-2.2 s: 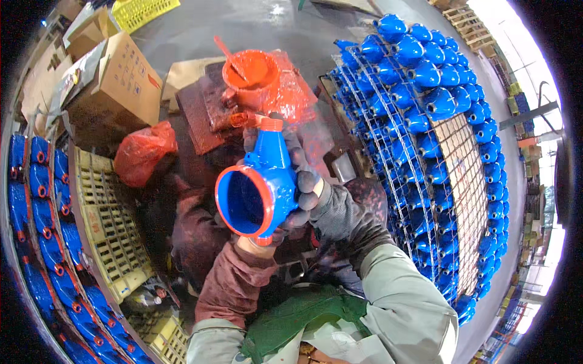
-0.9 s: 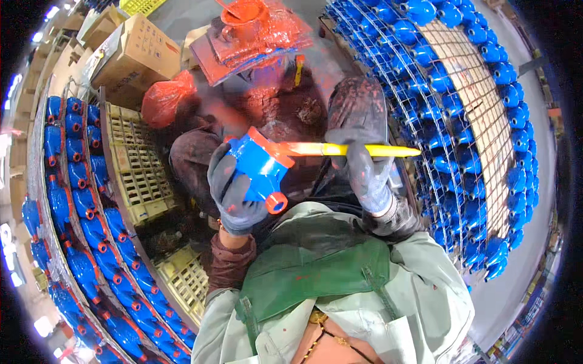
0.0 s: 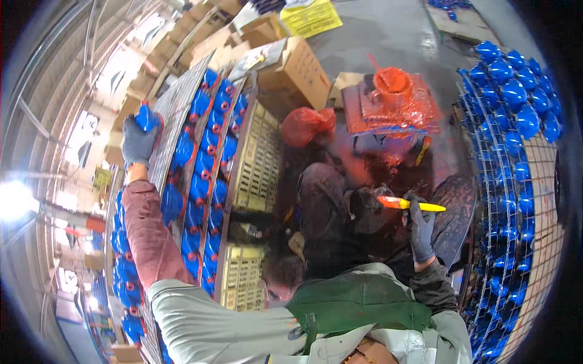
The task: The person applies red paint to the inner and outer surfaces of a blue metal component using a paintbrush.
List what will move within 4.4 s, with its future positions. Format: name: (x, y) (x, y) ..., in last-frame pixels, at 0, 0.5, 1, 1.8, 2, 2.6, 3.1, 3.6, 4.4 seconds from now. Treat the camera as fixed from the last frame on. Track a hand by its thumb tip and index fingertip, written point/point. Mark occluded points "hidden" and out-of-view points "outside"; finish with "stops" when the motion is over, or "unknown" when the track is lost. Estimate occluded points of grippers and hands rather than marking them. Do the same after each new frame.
yellow-handled paintbrush: (408, 205) (414, 207) (462, 217) hidden hidden hidden (500, 225) (424, 106) (436, 96)
blue metal valve housing: (147, 119) (158, 112) hidden hidden hidden hidden hidden hidden hidden
blue metal valve housing: hidden hidden hidden hidden hidden hidden (420, 175) (326, 113) (313, 101)
left hand: (155, 124)/(132, 112) (167, 107)/(155, 106) (202, 90)/(204, 86) (455, 255)/(465, 251) (456, 257)/(464, 252) (453, 257)/(461, 251) (376, 161)/(422, 143) (305, 107)/(317, 98) (287, 115)/(313, 95)
right hand: (414, 202)/(408, 198) (418, 206)/(415, 201) (447, 216)/(454, 198) unknown

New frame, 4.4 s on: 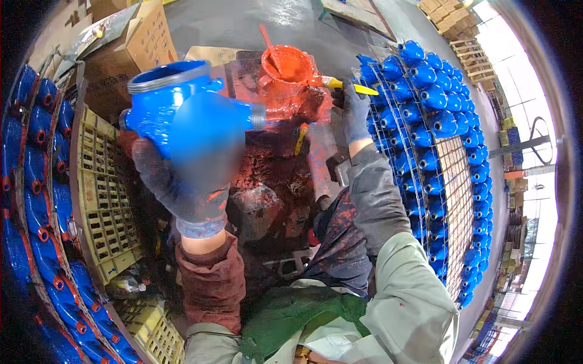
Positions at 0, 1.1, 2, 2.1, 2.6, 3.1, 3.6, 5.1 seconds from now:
yellow-handled paintbrush: (343, 85) (402, 144) (372, 120) (366, 116) (353, 119) (381, 118) (372, 116) (359, 108)
blue metal valve housing: (187, 111) (312, 146) (294, 157) (301, 163) (326, 207) (312, 137) (311, 132) (313, 140)
left hand: (136, 148)/(183, 95) (323, 182)/(288, 126) (241, 135)/(315, 139) (262, 140)/(320, 145) (358, 200)/(378, 237) (252, 134)/(301, 124) (254, 130)/(307, 123) (312, 161)/(280, 119)
right hand: (348, 81)/(342, 82) (423, 156)/(406, 137) (392, 112)/(372, 108) (382, 107)/(367, 102) (366, 107)/(357, 97) (394, 111)/(378, 110) (384, 112)/(379, 107) (363, 98)/(353, 96)

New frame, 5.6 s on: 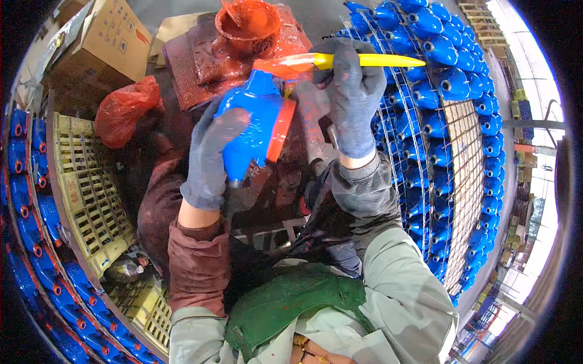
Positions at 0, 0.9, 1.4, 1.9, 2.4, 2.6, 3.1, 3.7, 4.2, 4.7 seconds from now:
yellow-handled paintbrush: (332, 61) (328, 58) (345, 64) (256, 71) (352, 132) (349, 164) (378, 220) (371, 212) (358, 222) (419, 200)
blue metal valve housing: (253, 126) (270, 113) (269, 133) (275, 149) (258, 96) (250, 93) (274, 220) (282, 218) (275, 203) hidden
left hand: (242, 113)/(243, 93) (282, 123)/(255, 92) (256, 114)/(262, 92) (253, 117)/(318, 118) (200, 89)/(269, 71) (206, 93)/(249, 73) (279, 226)/(269, 233) (284, 233)/(295, 246) (269, 214)/(276, 219) unknown
right hand: (335, 45)/(323, 47) (333, 45)/(323, 48) (354, 50)/(340, 48) (335, 56)/(304, 66) (370, 127)/(344, 127) (364, 160)/(346, 151) (397, 216)/(386, 195) (360, 207)/(361, 198) (353, 217)/(357, 214) (428, 205)/(425, 182)

